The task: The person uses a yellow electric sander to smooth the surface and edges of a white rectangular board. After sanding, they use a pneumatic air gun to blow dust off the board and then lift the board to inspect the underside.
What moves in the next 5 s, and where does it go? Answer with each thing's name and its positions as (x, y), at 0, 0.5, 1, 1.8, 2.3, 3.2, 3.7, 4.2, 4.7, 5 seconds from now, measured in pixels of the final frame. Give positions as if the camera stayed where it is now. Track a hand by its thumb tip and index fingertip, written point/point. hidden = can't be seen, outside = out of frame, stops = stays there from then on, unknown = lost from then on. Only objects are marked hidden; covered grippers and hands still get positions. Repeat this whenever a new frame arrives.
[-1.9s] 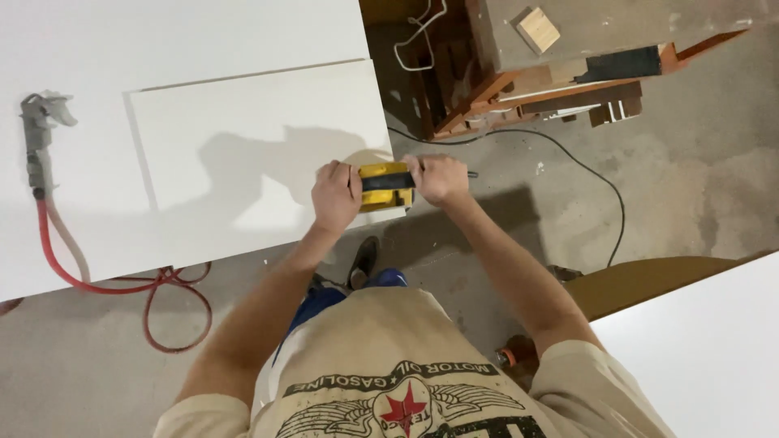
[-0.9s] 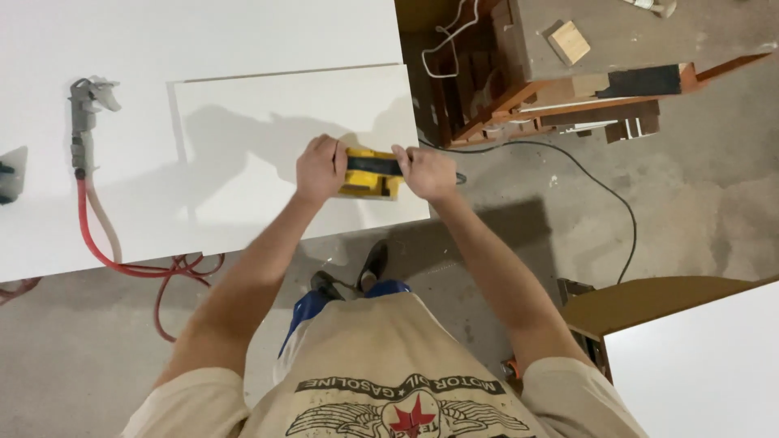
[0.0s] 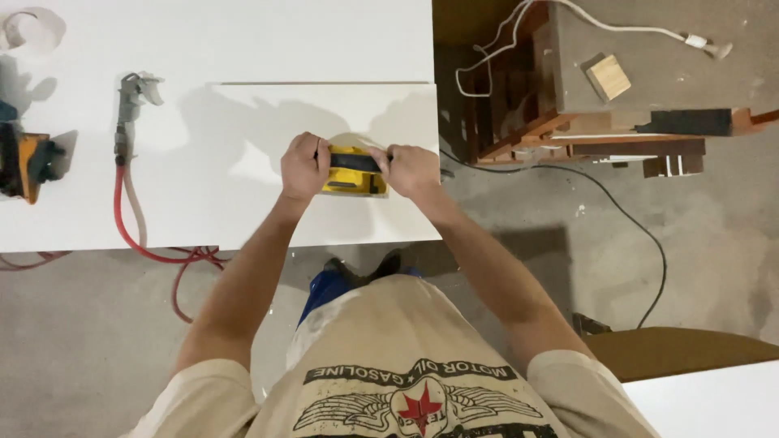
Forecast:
yellow electric sander: (353, 170) (332, 190) (309, 104) (363, 89) (241, 89) (406, 95) (395, 95) (406, 88) (430, 84) (426, 87)
left hand: (324, 141)/(322, 154) (300, 167)/(300, 179) (272, 69)/(276, 84) (334, 53)/(333, 70) (209, 59)/(212, 72) (378, 64)/(374, 77) (365, 60)/(361, 77) (377, 50)/(374, 67) (401, 49)/(396, 64) (398, 53)/(393, 69)
right hand: (373, 151)/(392, 167) (351, 170)/(371, 187) (325, 69)/(350, 95) (383, 54)/(405, 85) (248, 53)/(282, 80) (431, 63)/(444, 94) (425, 67)/(433, 92) (437, 53)/(444, 80) (460, 44)/(467, 78) (459, 55)/(463, 86)

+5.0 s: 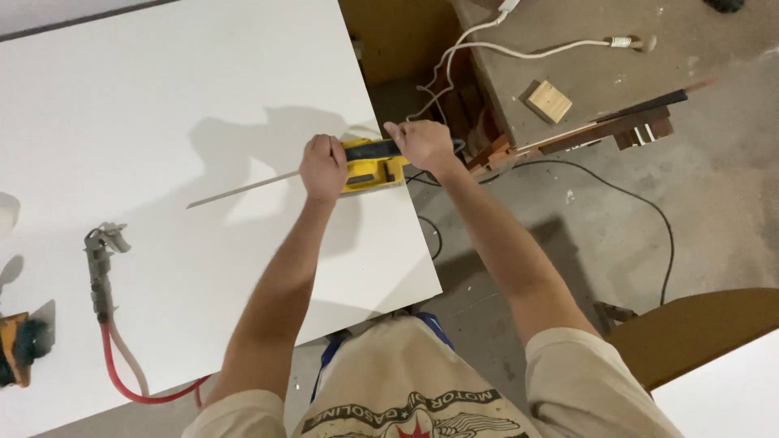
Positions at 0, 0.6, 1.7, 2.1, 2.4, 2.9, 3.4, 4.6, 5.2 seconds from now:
yellow electric sander: (369, 163) (361, 188) (384, 199) (383, 203) (374, 203) (376, 198) (372, 202) (396, 197) (400, 193)
left hand: (333, 141)/(333, 155) (326, 168)/(326, 180) (370, 153)/(368, 159) (396, 158)/(404, 167) (392, 156)/(396, 171) (397, 155)/(396, 171) (394, 159)/(398, 173) (409, 160)/(412, 167) (415, 154)/(418, 162)
right hand: (390, 128)/(405, 150) (385, 161)/(395, 169) (398, 221)/(421, 212) (396, 243)/(413, 250) (386, 242)/(396, 252) (386, 235)/(392, 246) (377, 238)/(386, 253) (413, 236)/(424, 247) (426, 239)/(432, 243)

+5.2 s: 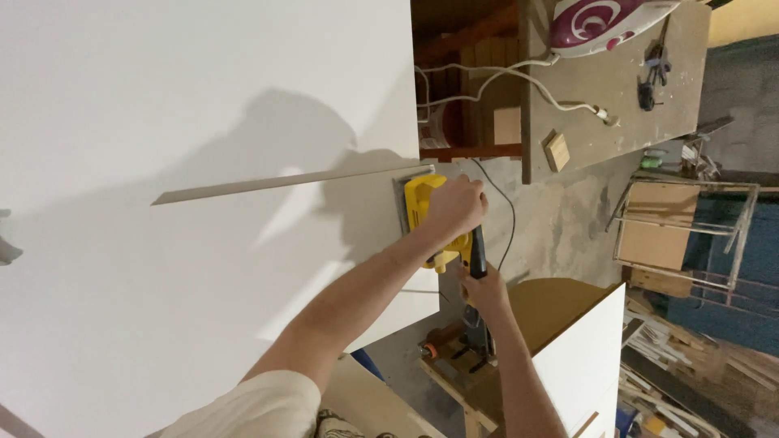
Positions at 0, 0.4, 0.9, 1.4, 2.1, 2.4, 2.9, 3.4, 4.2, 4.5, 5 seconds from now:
yellow electric sander: (443, 225) (436, 221) (441, 235) (442, 230) (446, 229) (446, 240) (446, 238) (453, 247) (452, 236) (448, 232) (431, 233)
left hand: (482, 198)/(475, 202) (476, 191)/(470, 194) (480, 207)/(472, 213) (477, 202)/(470, 210) (485, 204)/(478, 207) (485, 217)/(478, 220) (486, 214)/(479, 216) (489, 225)/(483, 227) (493, 210)/(485, 212) (488, 206)/(480, 209) (471, 207)/(463, 210)
right hand: (462, 275)/(467, 280) (452, 267)/(456, 276) (457, 280)/(462, 289) (461, 281)/(462, 285) (466, 280)/(465, 283) (464, 290)/(465, 295) (463, 284)/(467, 293) (468, 297)/(472, 303) (474, 288)/(472, 280) (463, 278)/(467, 285) (445, 284)/(452, 291)

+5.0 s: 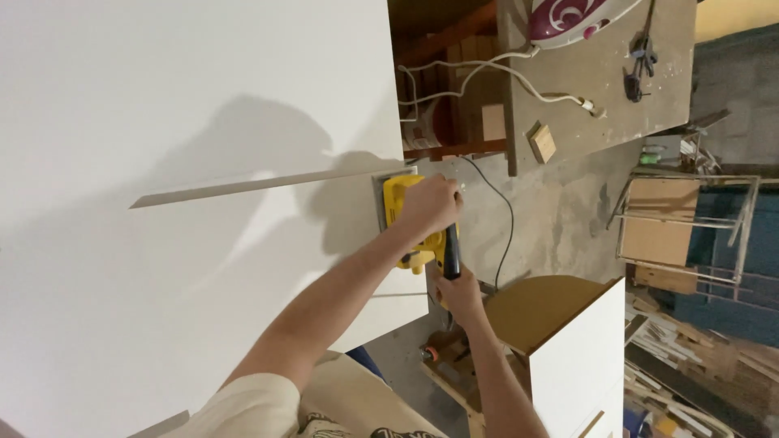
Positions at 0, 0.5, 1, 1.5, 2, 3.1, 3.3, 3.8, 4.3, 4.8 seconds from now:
yellow electric sander: (419, 225) (401, 233) (399, 229) (388, 241) (366, 239) (331, 258) (314, 249) (310, 256) (262, 265) (232, 269)
left hand: (458, 198)/(451, 201) (438, 207)/(434, 210) (439, 203)/(434, 206) (426, 213)/(421, 217) (403, 207)/(401, 213) (372, 225)/(371, 224) (355, 213)/(355, 212) (350, 218)/(352, 217) (294, 224)/(298, 220) (257, 221)/(264, 212)
right hand: (435, 276)/(442, 283) (409, 282)/(425, 294) (405, 277)/(418, 292) (397, 290)/(411, 304) (373, 291)/(387, 305) (341, 315)/(357, 326) (324, 309)/(340, 319) (324, 314)/(342, 322) (282, 326)/(305, 330) (258, 329)/(286, 327)

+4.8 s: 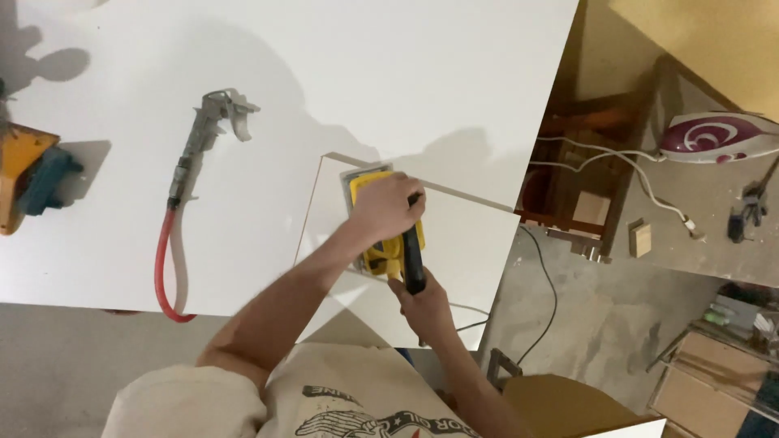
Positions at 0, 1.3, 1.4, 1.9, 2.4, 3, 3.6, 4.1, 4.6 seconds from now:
yellow electric sander: (386, 226) (517, 228) (515, 227) (519, 219) (517, 238) (509, 234) (501, 287) (486, 307) (492, 274)
white rectangular board: (402, 262) (402, 262) (402, 262) (402, 262) (402, 262) (402, 262) (402, 262) (402, 262) (403, 226)
left hand: (425, 197)/(423, 195) (517, 205)/(502, 206) (512, 233)/(499, 212) (512, 224)/(509, 197) (512, 248)/(506, 214) (504, 243)/(497, 212) (498, 304)/(485, 272) (449, 342)/(437, 315) (418, 311)/(412, 289)
right hand: (387, 280)/(404, 290) (534, 247)/(543, 231) (533, 240)/(536, 217) (536, 231)/(542, 217) (535, 253)/(538, 236) (531, 248)/(532, 230) (517, 305)/(525, 295) (516, 333)/(519, 314) (529, 301)/(529, 279)

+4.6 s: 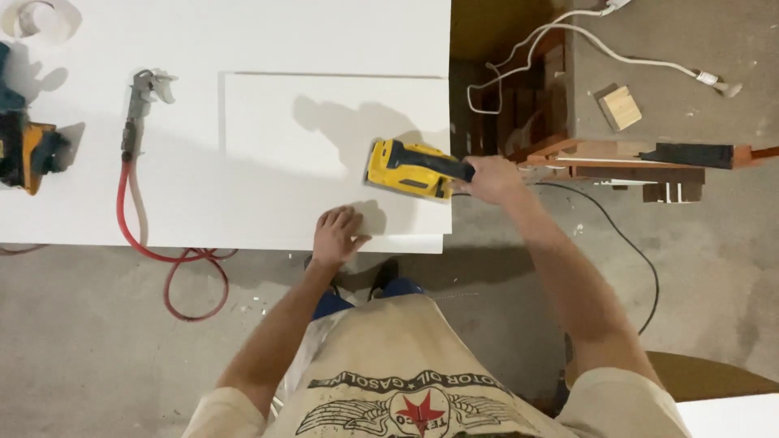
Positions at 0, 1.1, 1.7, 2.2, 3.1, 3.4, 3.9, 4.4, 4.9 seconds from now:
yellow electric sander: (411, 169) (395, 172) (392, 204) (267, 208) (392, 196) (339, 196) (316, 186) (329, 188) (326, 195)
left hand: (370, 236)/(360, 215) (399, 193)/(381, 154) (398, 228)/(382, 187) (267, 229)/(247, 191) (408, 174)/(394, 179) (343, 182)/(331, 182) (307, 173)/(307, 177) (316, 183)/(317, 188) (306, 189)/(310, 195)
right hand: (457, 189)/(460, 170) (415, 185)/(427, 168) (420, 219)/(427, 205) (289, 222)/(301, 203) (445, 214)/(450, 196) (397, 178)/(406, 164) (381, 158)/(378, 145) (399, 156)/(394, 144) (393, 164)/(390, 150)

